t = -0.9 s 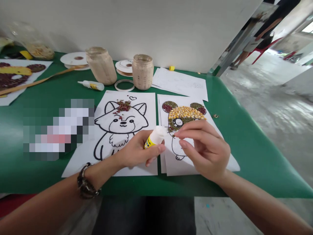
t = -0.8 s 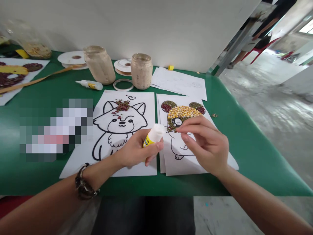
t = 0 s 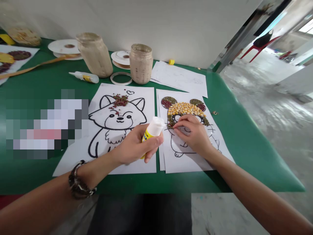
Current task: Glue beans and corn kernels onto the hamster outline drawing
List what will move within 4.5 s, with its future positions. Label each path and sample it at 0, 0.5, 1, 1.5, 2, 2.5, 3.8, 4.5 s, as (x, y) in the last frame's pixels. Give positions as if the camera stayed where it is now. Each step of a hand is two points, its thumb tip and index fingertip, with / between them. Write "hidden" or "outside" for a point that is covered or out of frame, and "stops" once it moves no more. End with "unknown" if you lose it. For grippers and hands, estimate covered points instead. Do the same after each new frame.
white and yellow glue stick: (152, 133) (152, 133) (152, 132) (155, 135) (156, 136) (155, 137) (157, 147) (156, 143)
left hand: (170, 137)/(158, 147) (170, 139)/(157, 147) (170, 140)/(157, 148) (172, 145)/(159, 151) (173, 145)/(158, 153) (175, 145)/(160, 151) (168, 156)/(157, 156) (167, 151)/(159, 155)
right hand: (175, 128)/(174, 129) (175, 126)/(174, 128) (176, 127)/(174, 130) (184, 122)/(188, 131) (189, 120)/(194, 126) (201, 117)/(203, 125) (130, 93)/(137, 103) (118, 109)/(117, 112)

